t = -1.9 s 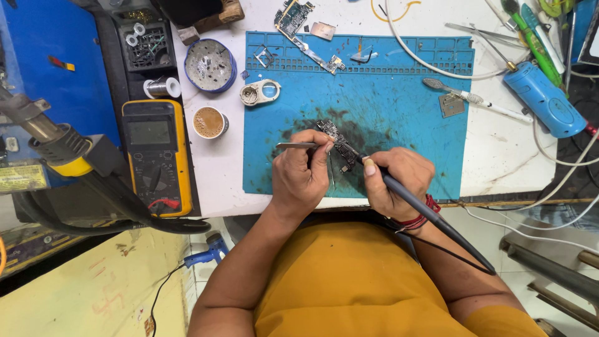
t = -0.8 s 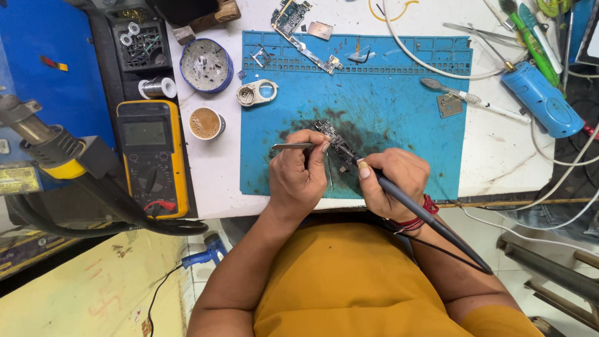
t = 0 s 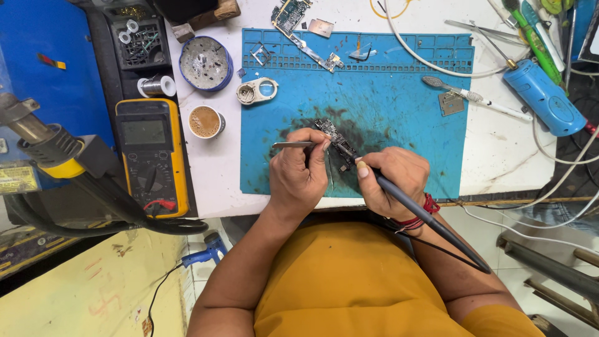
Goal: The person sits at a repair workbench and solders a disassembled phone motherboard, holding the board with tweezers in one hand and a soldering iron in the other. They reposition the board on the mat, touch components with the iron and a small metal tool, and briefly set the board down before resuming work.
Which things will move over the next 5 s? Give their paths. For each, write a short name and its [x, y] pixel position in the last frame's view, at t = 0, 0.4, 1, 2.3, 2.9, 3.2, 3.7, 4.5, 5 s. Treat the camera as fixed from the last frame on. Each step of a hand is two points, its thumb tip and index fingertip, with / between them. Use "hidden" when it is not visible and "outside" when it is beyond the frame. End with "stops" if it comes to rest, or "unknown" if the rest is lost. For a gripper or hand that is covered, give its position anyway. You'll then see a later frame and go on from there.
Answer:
dark grey soldering iron: [400, 195] [401, 193] [364, 164] [406, 199] [407, 201] [404, 203] [403, 202] [408, 203] [410, 205]
metal tweezers: [299, 144] [300, 144] [289, 168] [304, 155] [303, 156] [302, 158] [300, 156] [303, 157] [305, 159]
small black phone motherboard: [337, 143] [336, 143] [337, 142] [342, 151] [342, 152] [340, 153] [338, 153] [341, 154] [344, 154]
left hand: [324, 141]/[318, 137] [323, 141]/[317, 137] [313, 164]/[304, 157] [328, 152]/[322, 150] [327, 154]/[321, 152] [327, 154]/[321, 152] [325, 153]/[319, 151] [327, 155]/[322, 153] [329, 156]/[325, 154]
right hand: [362, 162]/[365, 162] [363, 161]/[367, 163] [345, 158]/[348, 136] [367, 170]/[370, 170] [366, 172]/[369, 172] [365, 173]/[368, 174] [364, 172]/[367, 172] [367, 174]/[372, 175] [370, 175]/[374, 176]

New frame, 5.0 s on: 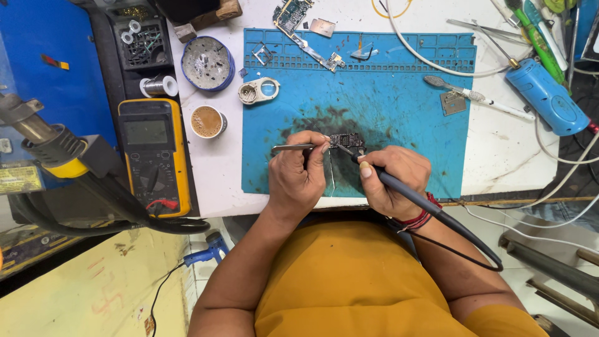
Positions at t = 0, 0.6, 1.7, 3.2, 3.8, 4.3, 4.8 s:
dark grey soldering iron: [405, 191] [402, 190] [403, 192] [371, 174] [408, 195] [402, 197] [402, 198]
right hand: [364, 161]/[369, 162] [362, 161]/[367, 162] [364, 163]/[367, 162] [355, 155]/[355, 141] [366, 164]/[370, 158] [360, 168]/[364, 168] [359, 169]/[364, 169]

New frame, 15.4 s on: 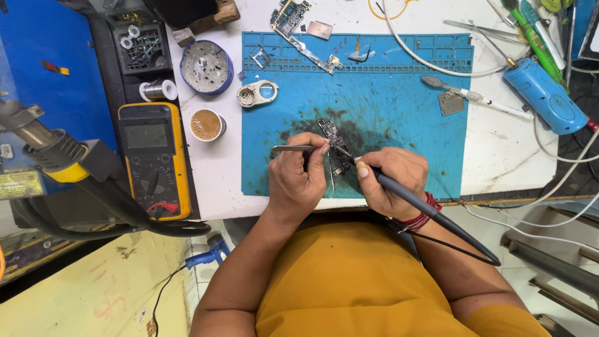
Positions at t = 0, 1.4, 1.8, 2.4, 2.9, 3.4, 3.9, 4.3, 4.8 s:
dark grey soldering iron: [402, 191] [401, 187] [400, 184] [399, 183] [397, 182] [402, 182] [357, 155] [377, 151] [400, 180]
metal tweezers: [299, 148] [299, 143] [297, 140] [295, 137] stops
small black phone motherboard: [336, 146] [335, 141] [334, 139] [332, 137] [332, 136] [331, 136] [333, 133] stops
left hand: [323, 145]/[317, 143] [322, 139]/[316, 137] [321, 138]/[315, 134] [320, 136]/[314, 132] stops
right hand: [361, 162]/[364, 162] [360, 157]/[363, 158] [360, 155]/[363, 155] [357, 154]/[361, 155] [357, 153]/[360, 153] [361, 150]/[364, 151] [339, 148]/[342, 125] [355, 141]/[381, 111] [360, 149]/[365, 151]

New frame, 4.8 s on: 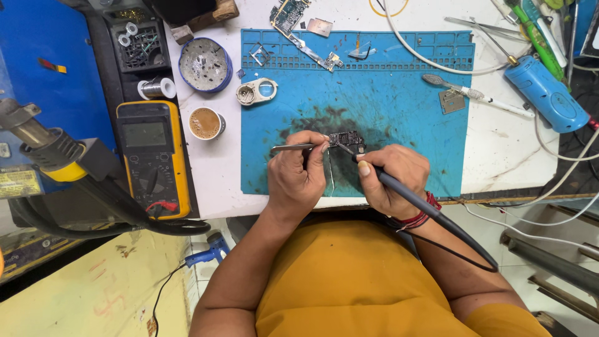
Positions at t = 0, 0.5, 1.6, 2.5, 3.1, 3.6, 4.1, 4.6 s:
dark grey soldering iron: [402, 191] [400, 191] [403, 189] [406, 188] [378, 173] [415, 185] [409, 186] [414, 177]
metal tweezers: [299, 146] [299, 146] [300, 145] [300, 146] [302, 147] [303, 144] [304, 144] [314, 132]
left hand: [323, 142]/[318, 140] [323, 142]/[318, 140] [324, 141]/[318, 138] [324, 141]/[320, 138] [327, 143]/[321, 141] [328, 140]/[322, 138] [328, 140]/[323, 137] [335, 131]/[329, 127]
right hand: [362, 159]/[367, 162] [360, 159]/[365, 161] [361, 158]/[368, 160] [367, 156]/[370, 159] [353, 151]/[362, 133] [366, 157]/[370, 155] [362, 154]/[366, 154] [369, 148]/[372, 147]

